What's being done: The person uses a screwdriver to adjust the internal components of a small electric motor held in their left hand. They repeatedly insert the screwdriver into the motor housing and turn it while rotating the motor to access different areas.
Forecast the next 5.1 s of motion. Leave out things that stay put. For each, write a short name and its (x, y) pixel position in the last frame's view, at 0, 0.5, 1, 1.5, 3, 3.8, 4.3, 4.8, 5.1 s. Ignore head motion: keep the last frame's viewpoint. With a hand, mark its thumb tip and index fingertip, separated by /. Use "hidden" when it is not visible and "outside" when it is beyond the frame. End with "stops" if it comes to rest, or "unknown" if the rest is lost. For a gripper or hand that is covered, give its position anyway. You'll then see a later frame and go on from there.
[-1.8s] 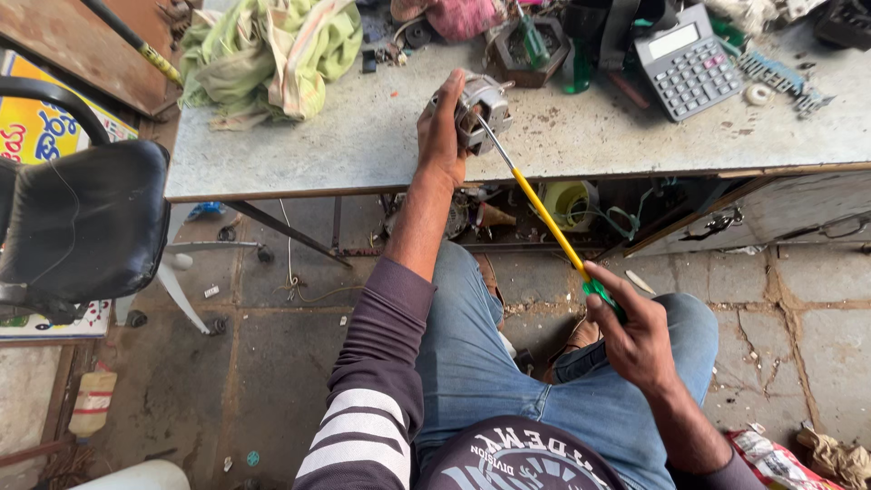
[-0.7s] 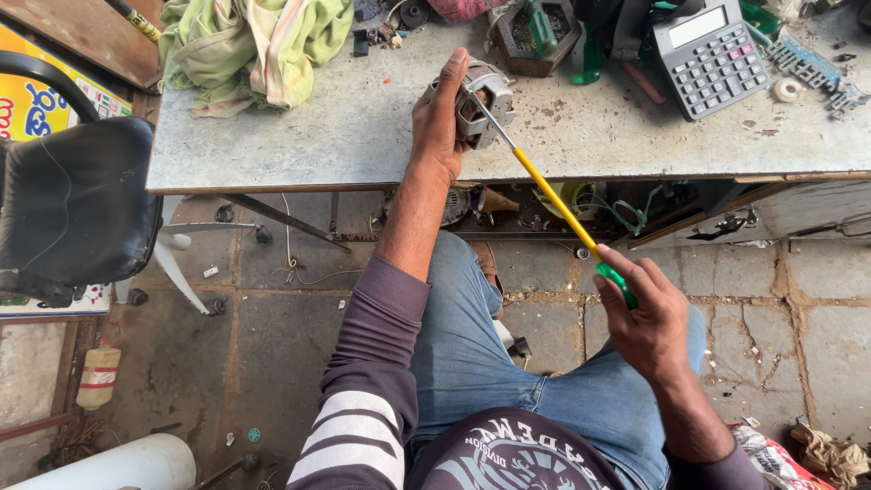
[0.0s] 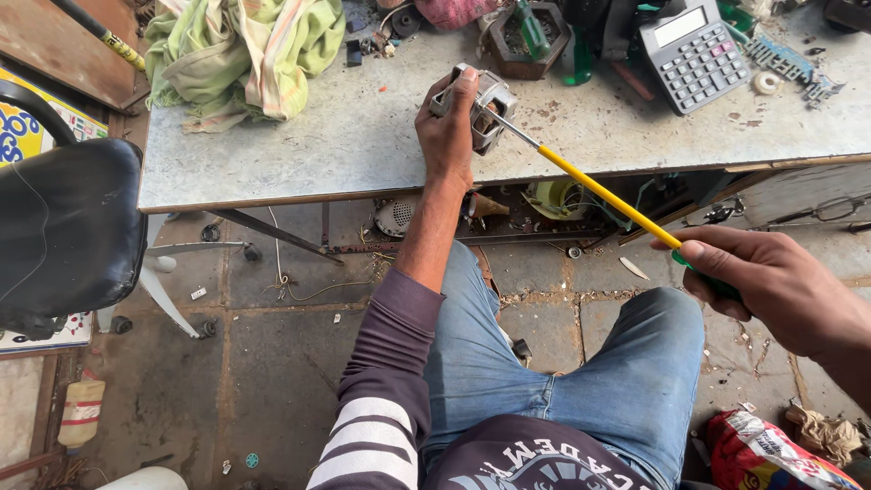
long yellow screwdriver with green handle: (610, 199) (606, 198) (586, 204) (579, 199) (604, 222) (608, 223) (605, 225) (612, 220) (619, 222)
left hand: (468, 75)/(467, 72) (470, 82)/(472, 76) (444, 76)/(459, 75) (449, 81)/(453, 73) (501, 145)/(470, 68) stops
right hand: (692, 248)/(671, 249) (674, 258)/(665, 224) (655, 261)/(635, 236) (646, 254)/(628, 230) (683, 284)/(664, 259) (691, 285)/(669, 264) (688, 285)/(656, 266) (710, 276)/(678, 263) (711, 273)/(674, 261)

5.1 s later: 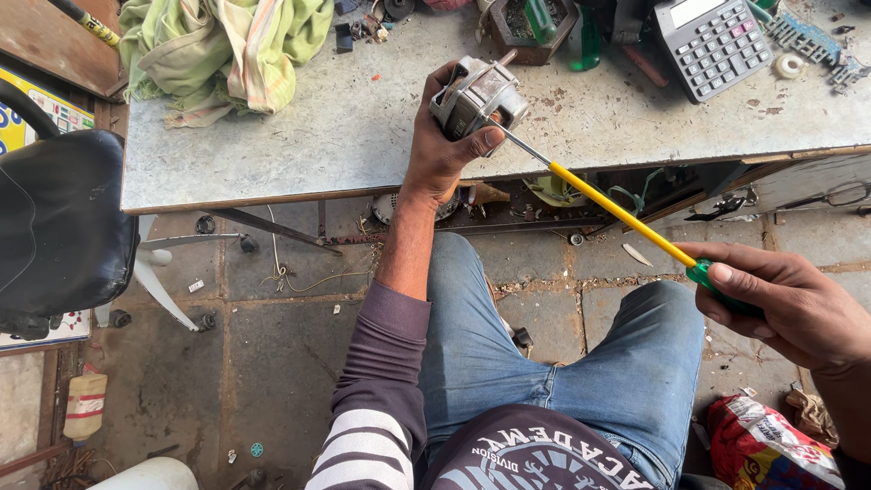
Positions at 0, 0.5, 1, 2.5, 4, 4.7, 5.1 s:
small gray metal electric motor: (478, 98) (481, 100) (483, 99) (480, 103) (450, 89) stops
long yellow screwdriver with green handle: (623, 215) (627, 221) (613, 226) (584, 213) (520, 221) stops
left hand: (496, 138)/(468, 67) (505, 147)/(470, 70) (504, 145)/(469, 67) (441, 89)/(457, 66) (486, 111)/(417, 62) (483, 109)/(416, 67) (491, 111)/(418, 69)
right hand: (719, 269)/(680, 255) (721, 289)/(695, 257) (700, 285)/(668, 266) (653, 282)/(632, 252) (568, 298)/(560, 258) stops

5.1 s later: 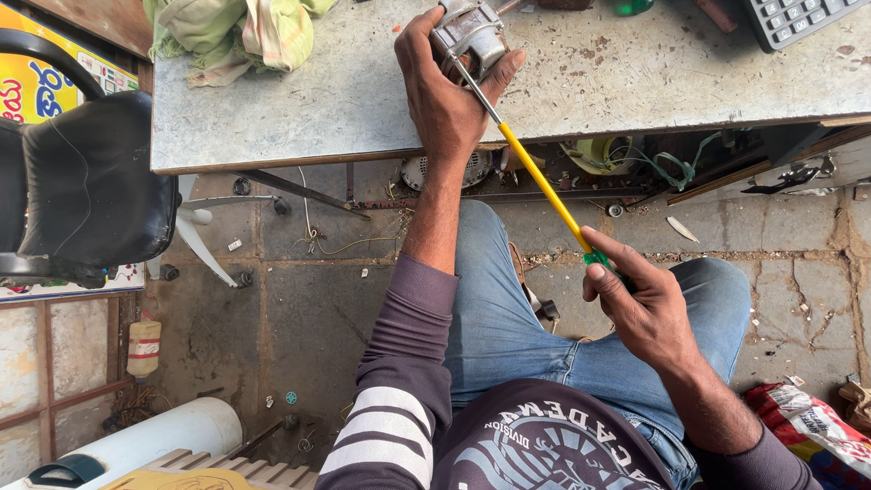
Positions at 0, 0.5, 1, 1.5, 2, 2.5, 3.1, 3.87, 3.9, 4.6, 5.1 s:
long yellow screwdriver with green handle: (546, 188) (550, 186) (561, 182) (572, 178) (571, 177) (573, 177) (732, 238) (708, 190) (711, 184) (814, 187) (707, 213)
left hand: (523, 64)/(442, 16) (524, 63)/(442, 13) (519, 56)/(444, 17) (521, 58)/(446, 19) (521, 53)/(444, 18) (526, 57)/(442, 17) (599, 291)/(593, 271) (610, 299)/(593, 293) (610, 298)/(592, 294) (673, 302)/(631, 299) (554, 255)/(535, 235)
right hand: (593, 274)/(588, 235) (602, 270)/(593, 232) (623, 265)/(610, 229) (636, 265)/(626, 226) (626, 266)/(623, 220) (628, 269)/(629, 224) (642, 277)/(631, 235) (687, 222)/(644, 224) (689, 220)/(646, 222) (795, 212)/(743, 219) (762, 238)/(768, 198)

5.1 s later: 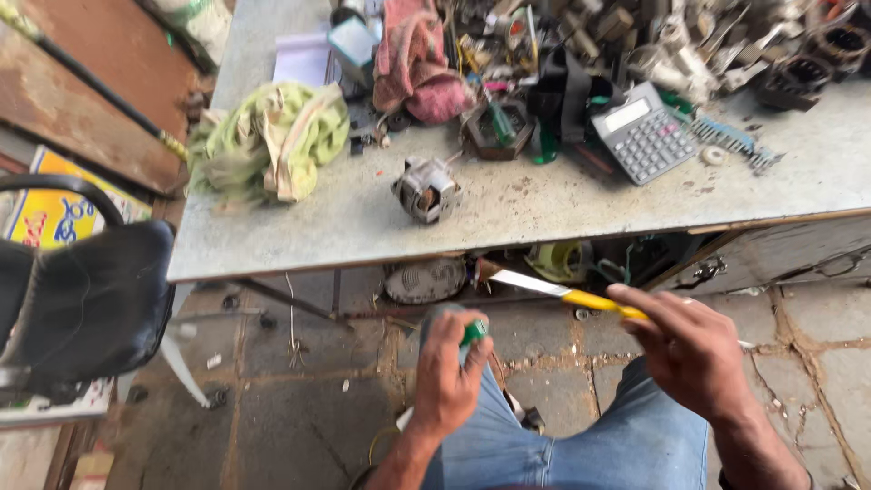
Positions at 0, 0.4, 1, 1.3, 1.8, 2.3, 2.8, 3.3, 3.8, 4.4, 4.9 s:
long yellow screwdriver with green handle: (599, 302) (588, 322) (608, 331) (599, 331) (572, 327) (557, 332) (511, 249) (512, 274) (500, 269) (506, 273) (511, 270)
left hand: (492, 337)/(480, 324) (495, 321)/(473, 307) (510, 369)/(491, 346) (509, 370)/(487, 345) (517, 361)/(493, 334) (529, 370)/(502, 344) (538, 325)/(543, 304) (465, 203)/(393, 159) (467, 182)/(404, 153) stops
right hand: (643, 321)/(636, 290) (641, 326)/(600, 311) (651, 338)/(602, 315) (642, 332)/(604, 314) (610, 334)/(575, 319) (579, 334)/(548, 316) (520, 351)/(521, 298) (549, 345)/(552, 309) (544, 340)/(541, 307) (562, 334)/(548, 308) (572, 322)/(552, 301)

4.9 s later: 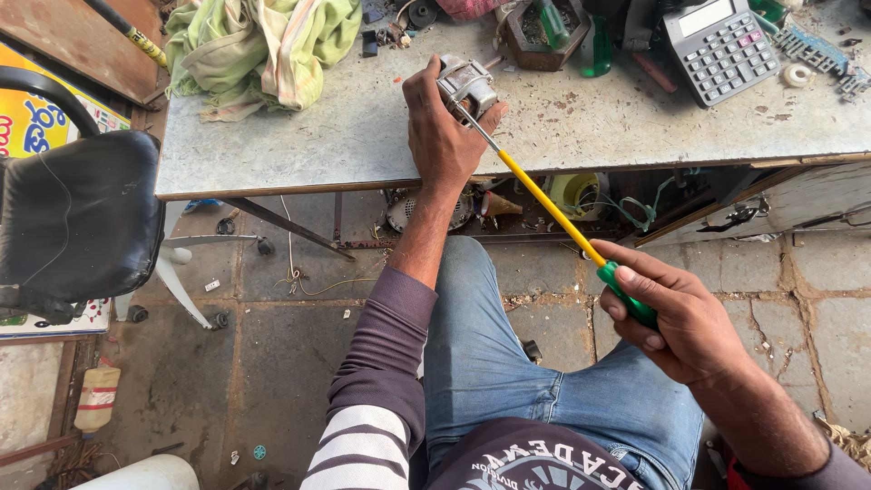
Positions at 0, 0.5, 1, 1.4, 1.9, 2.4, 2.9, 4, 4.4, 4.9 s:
small gray metal electric motor: (465, 87) (462, 89) (463, 87) (464, 93) (465, 94) (470, 90) (491, 82) (522, 91) stops
long yellow screwdriver with green handle: (554, 210) (549, 209) (548, 205) (558, 216) (562, 219) (569, 225) (591, 224) (626, 250) (622, 242) (616, 249)
left hand: (509, 108)/(436, 59) (506, 104)/(434, 59) (507, 105)/(435, 59) (507, 111)/(418, 56) (499, 117)/(438, 64) (503, 115)/(439, 60) (527, 107)/(459, 49) (558, 123)/(490, 67) stops
right hand: (624, 271)/(597, 246) (613, 281)/(599, 249) (604, 291)/(590, 252) (643, 279)/(609, 261) (635, 269)/(594, 248) (641, 287)/(616, 259) (645, 307)/(643, 260) (684, 330)/(683, 290) (673, 334)/(680, 268) (686, 320)/(664, 293)

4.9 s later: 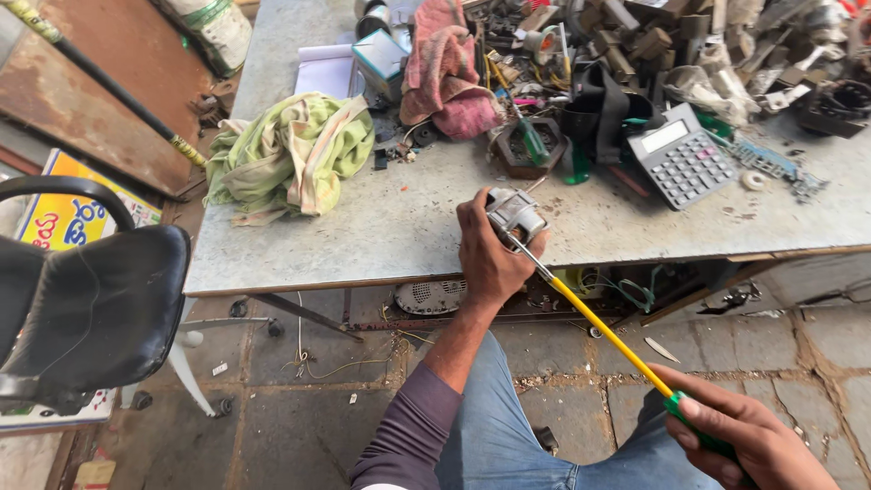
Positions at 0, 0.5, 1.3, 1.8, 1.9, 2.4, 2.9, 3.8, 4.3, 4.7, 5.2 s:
right hand: (686, 410)/(663, 381) (703, 403)/(679, 367) (685, 423)/(670, 393) (691, 428)/(682, 375) (702, 423)/(661, 389) (660, 435)/(636, 386) (672, 411)/(653, 359) (678, 423)/(672, 371) (705, 414)/(655, 392) (694, 415)/(667, 382) (682, 431)/(666, 374)

